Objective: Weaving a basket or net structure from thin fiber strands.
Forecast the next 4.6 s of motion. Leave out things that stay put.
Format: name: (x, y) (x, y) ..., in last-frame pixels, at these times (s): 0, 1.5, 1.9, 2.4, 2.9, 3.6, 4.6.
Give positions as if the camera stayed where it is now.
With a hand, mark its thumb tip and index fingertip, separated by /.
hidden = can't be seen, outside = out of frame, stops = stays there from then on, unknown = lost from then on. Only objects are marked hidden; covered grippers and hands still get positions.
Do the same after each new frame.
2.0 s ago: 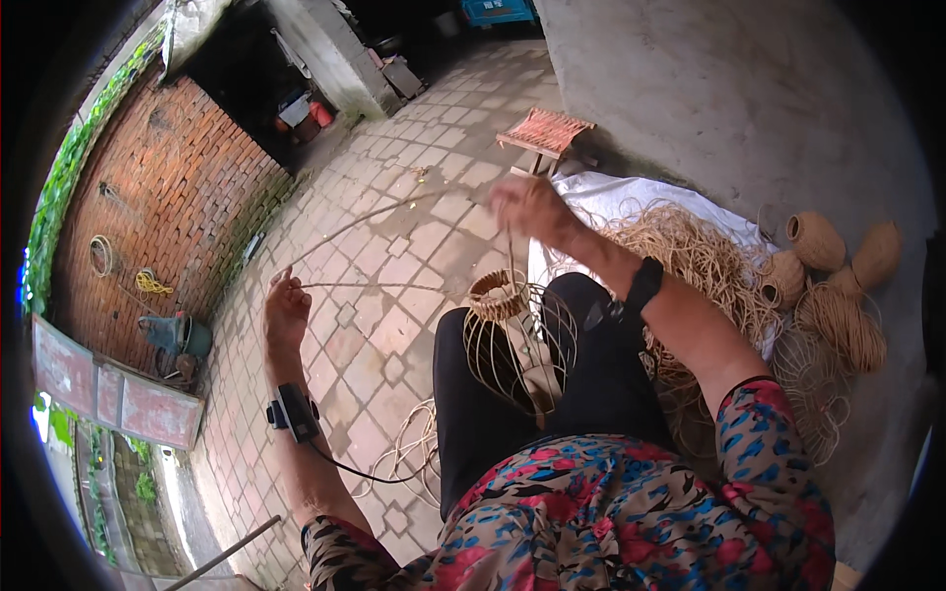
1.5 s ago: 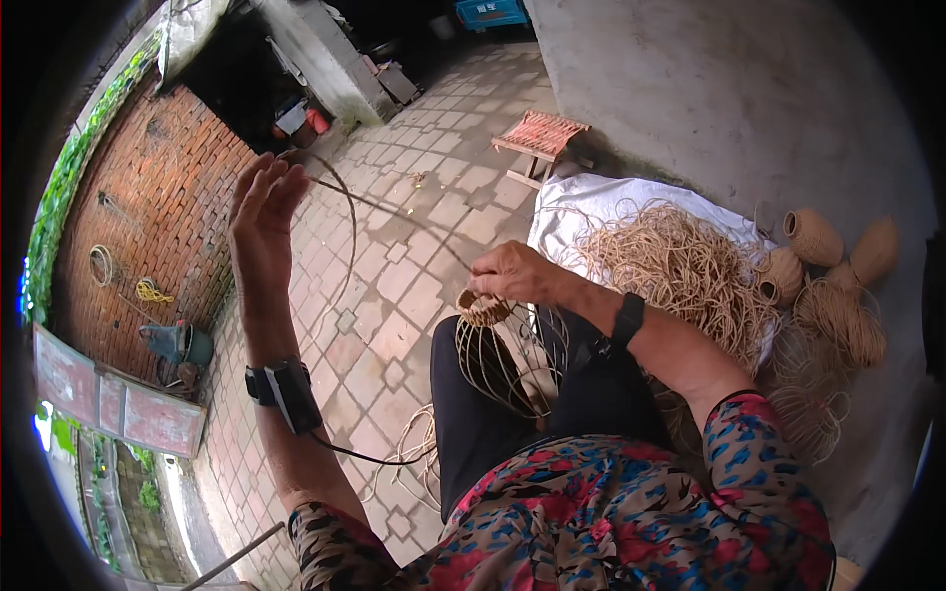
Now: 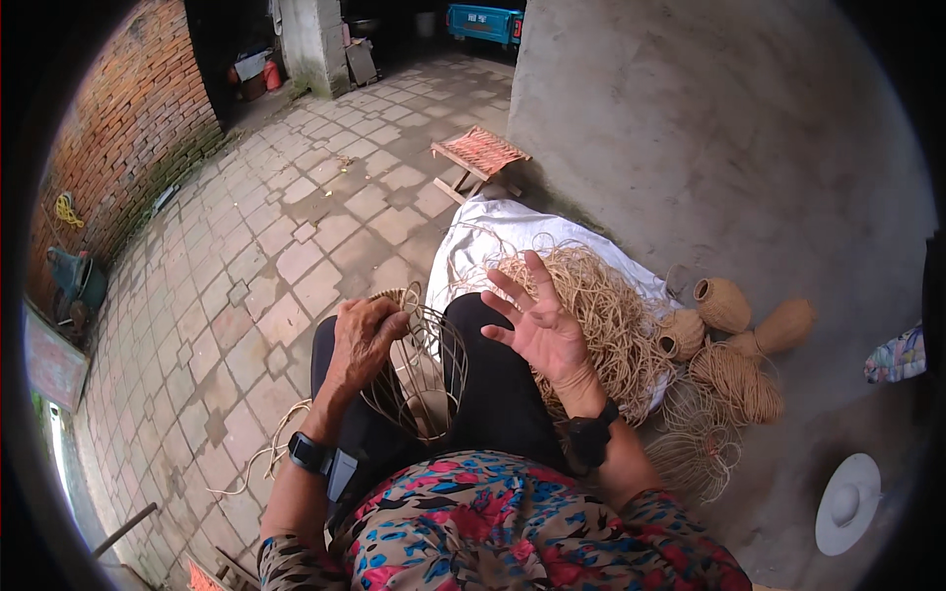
left hand: (405, 317)/(398, 327) (407, 315)/(398, 324) (406, 316)/(398, 324) (408, 316)/(398, 324) (407, 315)/(398, 324) (384, 294)/(396, 307) (390, 320)/(387, 314)
right hand: (542, 315)/(529, 254) (547, 317)/(540, 314) (548, 317)/(542, 311) (548, 318)/(542, 308) (550, 310)/(537, 303) (403, 291)/(400, 286) (443, 297)/(438, 282)

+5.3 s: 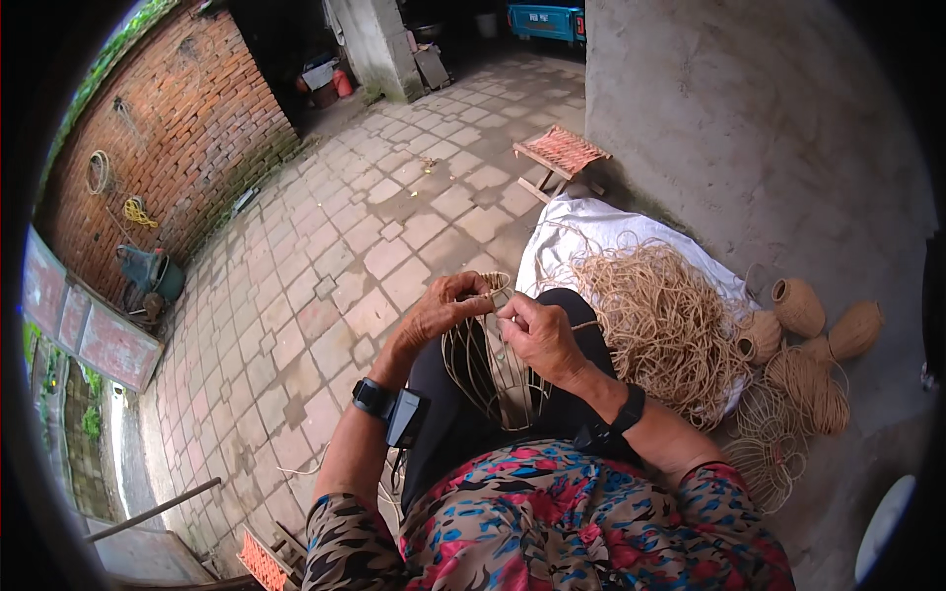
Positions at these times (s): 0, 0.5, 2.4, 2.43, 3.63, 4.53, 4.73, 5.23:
partly woven basket frame: (495, 352) (496, 351) (498, 352) (499, 352) (506, 349) (505, 346) (505, 347) (516, 346)
long fiber weaving strand: (569, 329) (581, 331) (507, 291) (507, 290) (526, 295) (536, 273) (623, 258) (567, 283)
left hand: (490, 303)/(480, 303) (485, 305)/(485, 303) (480, 278)/(498, 280) (481, 279)/(497, 282) (501, 270)/(507, 287) (508, 288)/(503, 283) (503, 288)/(497, 286) (516, 288)/(508, 287)
right hand: (503, 322)/(508, 317) (512, 326)/(515, 326) (514, 319)/(513, 305) (510, 323)/(511, 307) (538, 296)/(543, 295) (558, 273)/(554, 261) (727, 232)/(732, 228) (620, 275)/(620, 269)

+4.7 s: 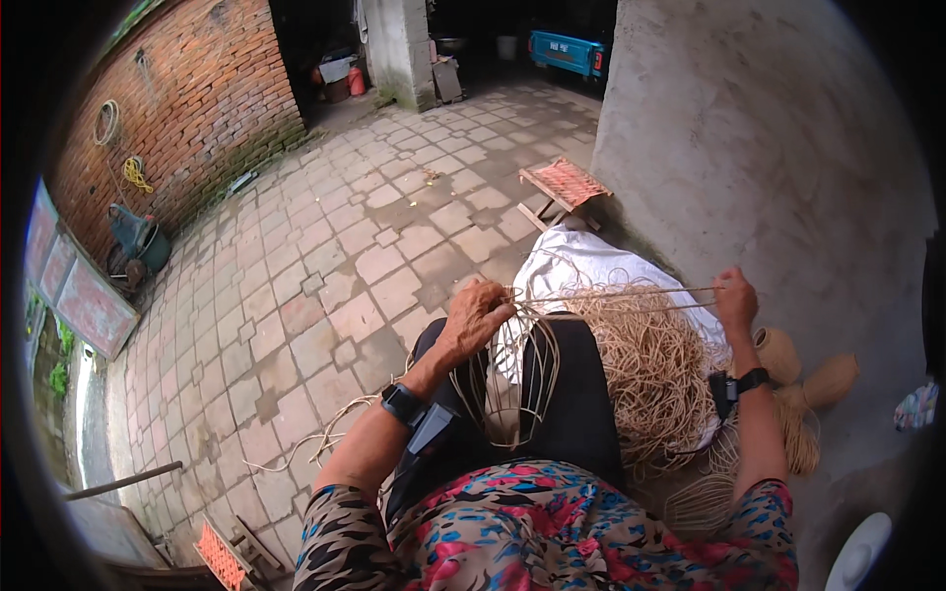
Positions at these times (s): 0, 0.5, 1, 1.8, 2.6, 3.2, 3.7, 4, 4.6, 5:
long fiber weaving strand: (621, 294) (568, 311) (528, 299) (641, 255) (529, 315) (549, 297) (569, 280) (618, 290) (577, 343) (561, 311)
left hand: (511, 310)/(504, 307) (524, 311)/(514, 309) (503, 307)/(503, 303) (502, 306)/(503, 309) (513, 303)/(514, 311) (516, 306)/(511, 303) (511, 303)/(508, 303) (515, 287)/(518, 306) (524, 297)/(514, 306) (519, 304)/(507, 308)
right hand: (721, 279)/(727, 276) (619, 309)/(619, 304) (535, 289)/(541, 277) (793, 215)/(775, 223) (533, 332)/(540, 333) (522, 293)/(511, 281) (607, 258)/(602, 255) (702, 250)/(698, 262) (649, 311)/(653, 293) (578, 316)/(578, 318)

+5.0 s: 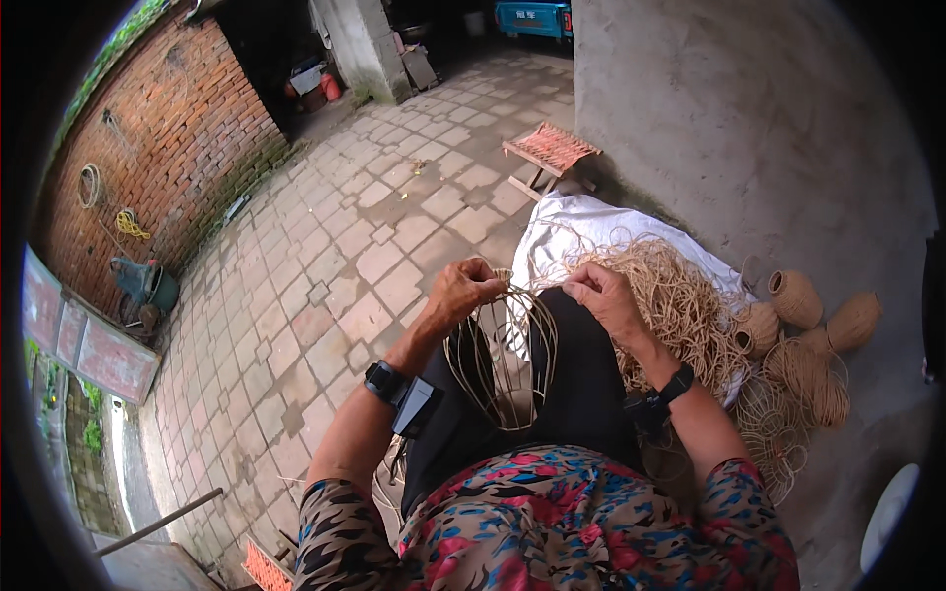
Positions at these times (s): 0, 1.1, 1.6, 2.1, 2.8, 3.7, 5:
long fiber weaving strand: (547, 285) hidden (513, 286) (523, 293) (576, 287) (508, 288) (535, 307)
left hand: (501, 284)/(491, 291) (507, 282)/(509, 282) (503, 289)/(504, 295) (506, 294)/(497, 294) (497, 290)/(488, 286) (485, 276)/(488, 286) (496, 286)/(487, 297)
right hand: (565, 288)/(566, 290) (512, 320)/(514, 300) (512, 302)/(517, 296) (527, 284)/(521, 300) (710, 246)/(714, 255) (524, 285)/(536, 286) (559, 326)/(558, 307)

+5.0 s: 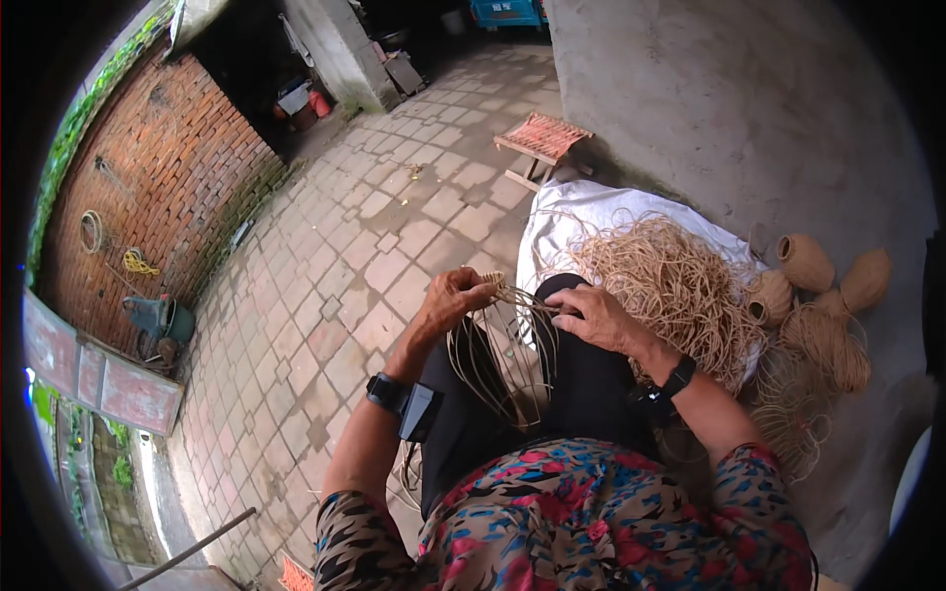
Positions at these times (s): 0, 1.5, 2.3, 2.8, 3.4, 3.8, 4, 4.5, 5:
long fiber weaving strand: (534, 301) (495, 299) (535, 276) (568, 257) (561, 291) (515, 289) (486, 288) (619, 231) (518, 291)
left hand: (491, 285)/(485, 297) (469, 280)/(485, 287) (479, 292)/(483, 290) (493, 299)/(484, 294) (484, 290)/(481, 271) (458, 280)/(460, 264) (469, 279)/(473, 275) (489, 283)/(485, 292) (485, 287)/(486, 271)
right hand: (559, 318)/(557, 299) (503, 329)/(500, 322) (486, 278)/(494, 280) (667, 213)/(676, 247) (616, 261)/(618, 259) (495, 273)/(490, 271) (493, 291)/(499, 284) (717, 181)/(721, 196) (534, 281)/(533, 270)

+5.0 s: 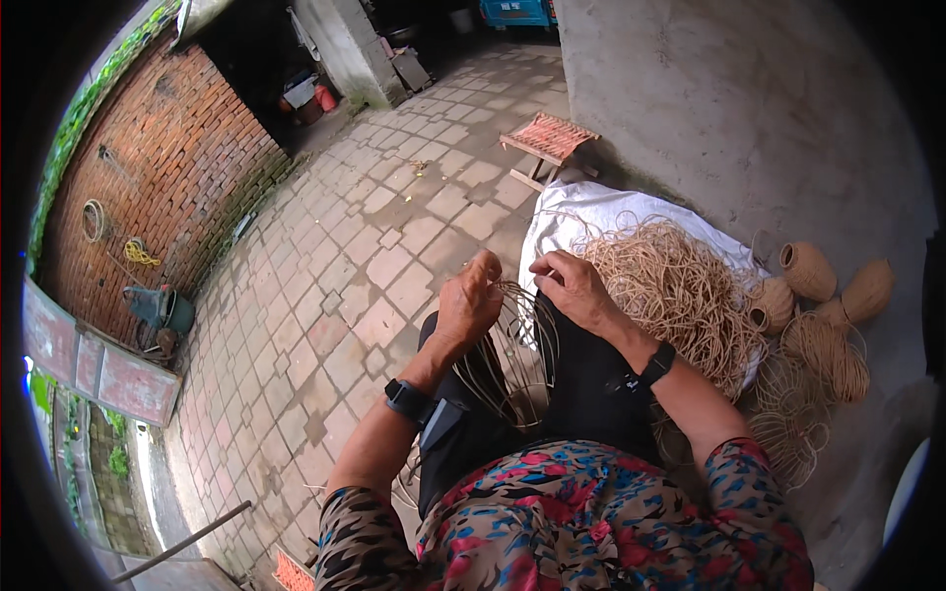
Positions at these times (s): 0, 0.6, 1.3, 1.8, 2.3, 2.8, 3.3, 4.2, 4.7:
long fiber weaving strand: (523, 291) (505, 295) (556, 235) (556, 177) (551, 293) (530, 282) (519, 290) (568, 275) (607, 263)
left hand: (490, 286)/(491, 270) (475, 277)/(476, 268) (489, 286)/(487, 289) (488, 286)/(488, 288) (497, 288)/(486, 291) (494, 296)/(485, 303) (498, 300)/(490, 299) (507, 294)/(505, 291) (508, 303)/(502, 289)
right hand: (539, 281)/(539, 270) (513, 310)/(526, 306) (594, 181)/(599, 176) (548, 295)/(566, 182) (574, 297)/(570, 274) (545, 281)/(553, 278) (528, 296)/(528, 284) (509, 314)/(521, 324) (729, 219)/(731, 257)

